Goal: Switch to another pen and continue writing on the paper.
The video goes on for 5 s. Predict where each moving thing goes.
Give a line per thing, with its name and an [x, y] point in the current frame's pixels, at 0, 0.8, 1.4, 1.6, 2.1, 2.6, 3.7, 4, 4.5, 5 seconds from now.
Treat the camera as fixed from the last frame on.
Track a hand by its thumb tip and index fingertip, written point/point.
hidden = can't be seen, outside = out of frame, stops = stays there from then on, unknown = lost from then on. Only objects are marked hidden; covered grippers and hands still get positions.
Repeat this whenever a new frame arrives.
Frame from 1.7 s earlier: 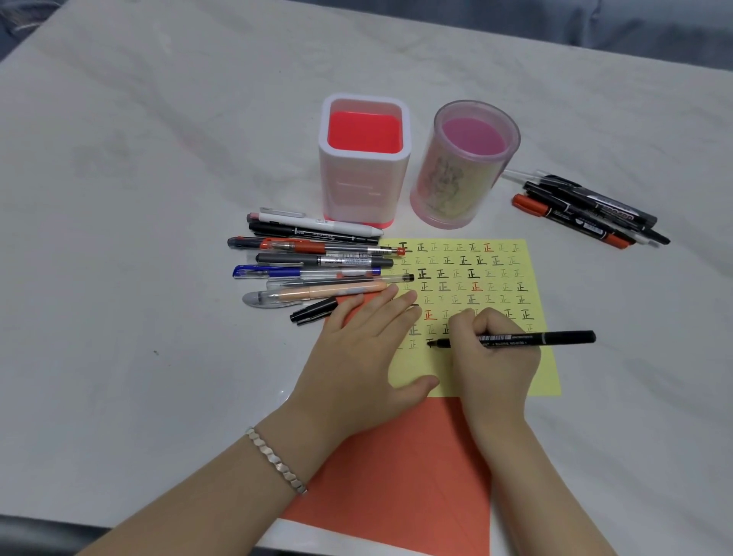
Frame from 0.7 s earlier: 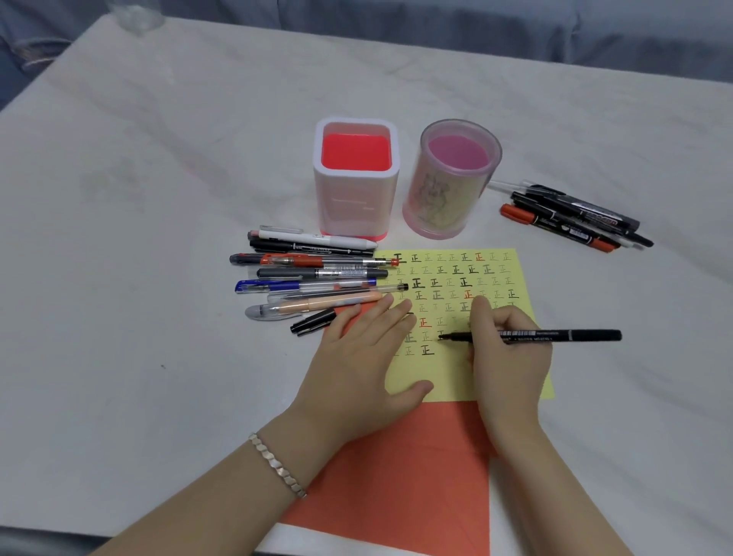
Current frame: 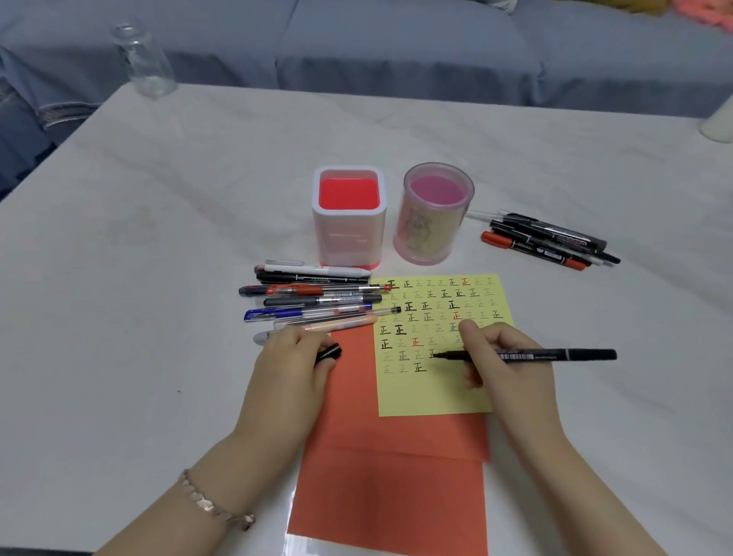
black marker with barcode label: [525, 355] [534, 367] [559, 344] [542, 319] [370, 307] [331, 282] [324, 280] stops
black marker cap: [326, 353] [404, 358] [464, 347] [482, 343] [336, 318] hidden hidden hidden hidden hidden
red permanent marker: [534, 251] [534, 251] [534, 251] [534, 251] [534, 251] [526, 267] [514, 314] [505, 318] [545, 342] [545, 350]
red marker cap: [496, 240] [496, 240] [496, 240] [496, 240] [496, 240] [498, 257] [442, 346] [438, 360] [381, 352] [343, 347]
black marker with white lettering: [541, 243] [541, 243] [541, 243] [541, 243] [541, 243] [523, 257] [541, 264] stops
left hand: [327, 356]/[333, 344] [417, 359]/[433, 354] [507, 353]/[482, 361] [503, 330]/[486, 334] [355, 307]/[354, 311] [301, 290]/[301, 282] [473, 339]/[479, 333] [484, 349]/[476, 354] [368, 350]/[362, 355] [434, 392]/[418, 350]
right hand: [464, 321]/[471, 359] [502, 311]/[464, 351] [506, 323]/[538, 361] [481, 302]/[517, 331] [531, 253]/[528, 243] [543, 285]/[545, 281] [461, 289]/[477, 328] [460, 295]/[479, 332] [507, 317]/[494, 330] [489, 309]/[477, 335]

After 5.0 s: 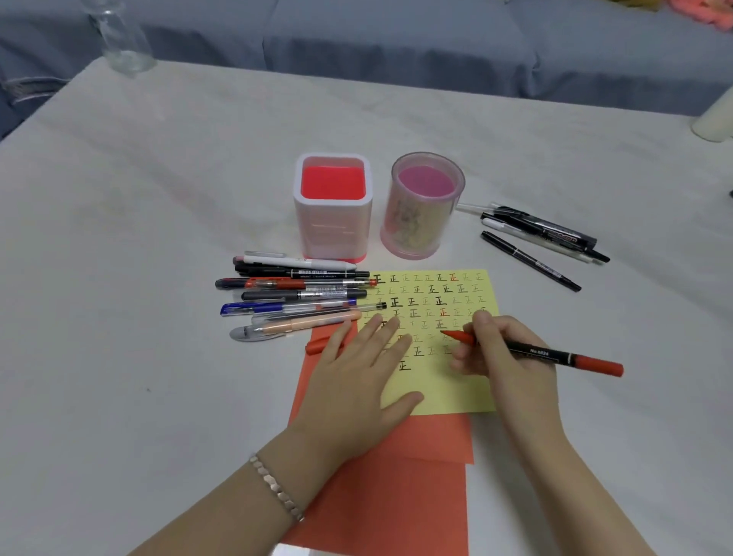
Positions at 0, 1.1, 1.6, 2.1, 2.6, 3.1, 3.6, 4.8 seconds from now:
red permanent marker: [533, 352] [474, 348] [479, 349] [483, 350] [484, 352] [488, 350] [526, 347] [541, 354]
red marker cap: [326, 343] [326, 343] [326, 343] [326, 343] [326, 343] [326, 343] hidden [397, 348]
left hand: [418, 392]/[403, 348] [418, 390]/[405, 341] [417, 390]/[405, 340] [418, 390]/[406, 340] [418, 390]/[406, 340] [418, 391]/[405, 342] [379, 356]/[390, 334] [408, 347]/[427, 342]
right hand: [476, 308]/[463, 334] [441, 332]/[450, 367] [444, 336]/[453, 369] [447, 339]/[458, 370] [445, 341]/[456, 370] [451, 341]/[460, 371] [469, 319]/[479, 357] [520, 321]/[448, 340]

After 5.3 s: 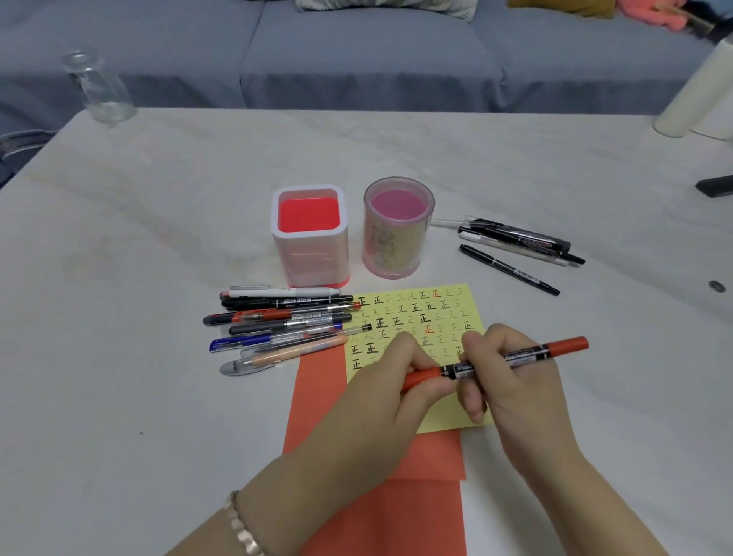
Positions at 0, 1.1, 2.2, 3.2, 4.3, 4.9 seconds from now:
red permanent marker: [502, 361] [341, 314] [291, 302] stops
red marker cap: [421, 378] [298, 327] [249, 310] stops
black marker with white lettering: [510, 269] [501, 265] [474, 349] [507, 362] [490, 368] [487, 369]
black marker cap: [476, 253] [476, 254] hidden hidden [309, 379] [309, 379]
left hand: [462, 380]/[438, 382] [311, 319]/[314, 320] [427, 367]/[435, 360] [349, 369]/[342, 346] [420, 406]/[407, 356] [420, 405]/[406, 356]
right hand: [453, 325]/[485, 380] [508, 266]/[503, 255] [404, 321]/[430, 359] [472, 332]/[497, 369] [443, 349]/[455, 384] [441, 350]/[455, 384]

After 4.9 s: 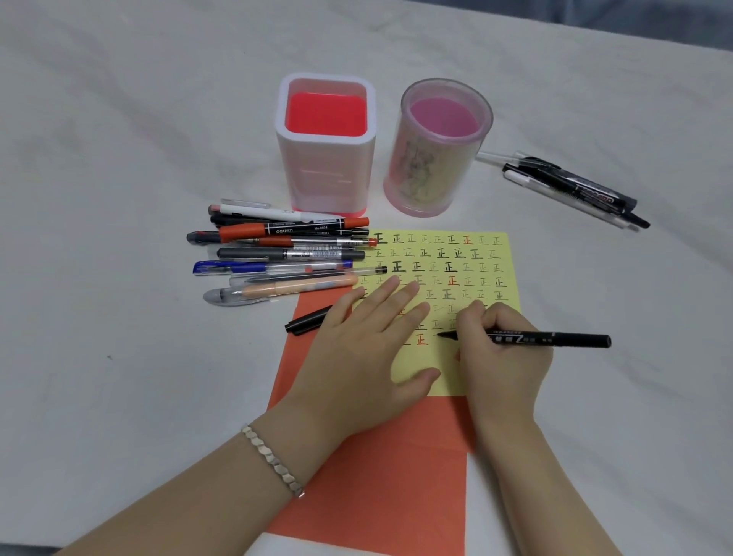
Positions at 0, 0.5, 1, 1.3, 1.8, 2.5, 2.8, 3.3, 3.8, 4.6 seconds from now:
black marker with white lettering: [525, 338] [525, 338] [531, 338] [524, 338] [522, 339] [549, 330] [562, 338] [607, 339] [557, 352] [572, 325]
black marker cap: [308, 321] [308, 321] [308, 321] [308, 321] [308, 321] [308, 321] [327, 315] [377, 341] [426, 362] hidden
left hand: [433, 366]/[422, 309] [433, 366]/[422, 309] [433, 366]/[422, 309] [433, 366]/[423, 308] [434, 367]/[423, 309] [399, 337]/[412, 306] [319, 343]/[316, 327] [408, 340]/[408, 333] [457, 359]/[464, 361] [495, 317]/[481, 331]
right hand: [469, 308]/[480, 349] [468, 313]/[480, 350] [473, 314]/[487, 351] [467, 313]/[479, 350] [467, 317]/[480, 352] [484, 282]/[490, 331] [485, 289]/[506, 348] [528, 286]/[529, 340] [471, 313]/[498, 346] [492, 301]/[537, 345]

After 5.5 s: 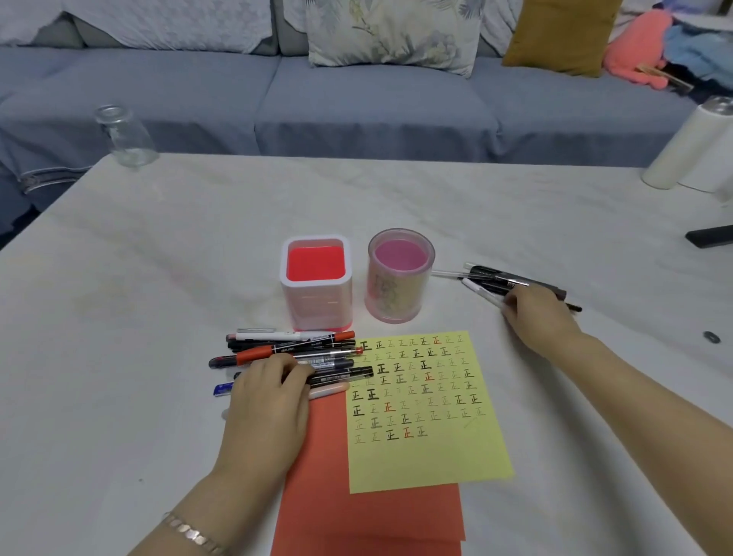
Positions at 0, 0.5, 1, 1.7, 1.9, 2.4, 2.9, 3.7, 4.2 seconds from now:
white translucent pen: [504, 306] [437, 392] [499, 399] [446, 447] [449, 449] [522, 419] [495, 421] [496, 420] [495, 432]
white pen cap: [472, 285] hidden hidden [325, 416] [328, 419] [302, 421] stops
left hand: [301, 382]/[307, 374] [421, 394]/[426, 374] [451, 439]/[454, 424] [316, 421]/[318, 413] [325, 424]/[324, 398] [418, 459]/[399, 406] [418, 459]/[401, 401] [418, 457]/[400, 400] [426, 468]/[406, 405]
right hand: [507, 300]/[510, 303] [459, 398]/[446, 400] [435, 361]/[452, 411] [408, 468]/[414, 407] [405, 464]/[413, 409] [457, 380]/[462, 416] [448, 396]/[463, 435] [444, 400]/[463, 434] [441, 413]/[459, 445]

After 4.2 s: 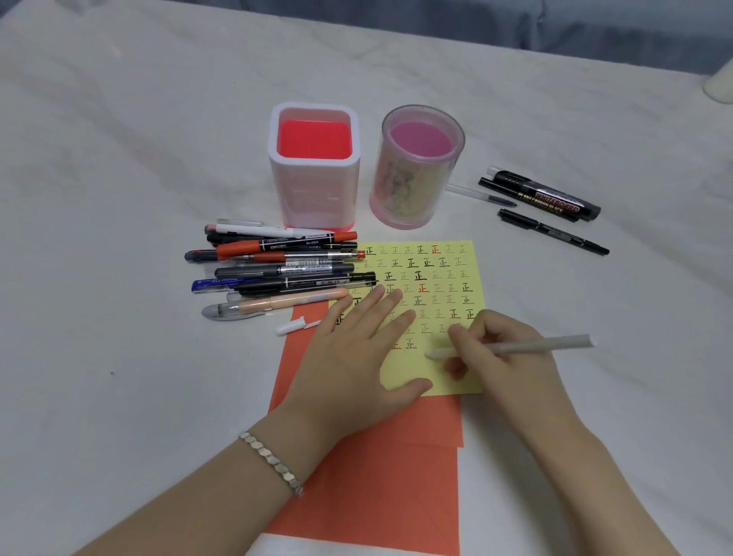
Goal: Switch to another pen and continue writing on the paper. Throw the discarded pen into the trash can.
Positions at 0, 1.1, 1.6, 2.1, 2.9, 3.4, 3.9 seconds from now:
white translucent pen: [512, 347] [521, 378] [544, 388] [539, 388] [509, 375] [282, 307] hidden
white pen cap: [293, 327] [315, 325] [289, 345] [337, 341] [363, 362] [115, 305] hidden
left hand: [427, 379]/[409, 316] [316, 332]/[314, 324] [282, 350]/[281, 350] [340, 347]/[343, 348] [391, 366]/[408, 371] [170, 303]/[159, 308] unknown
right hand: [452, 326]/[468, 359] [449, 342]/[466, 377] [470, 354]/[484, 388] [579, 337]/[454, 341] [454, 307]/[429, 371] [274, 245]/[219, 295] outside

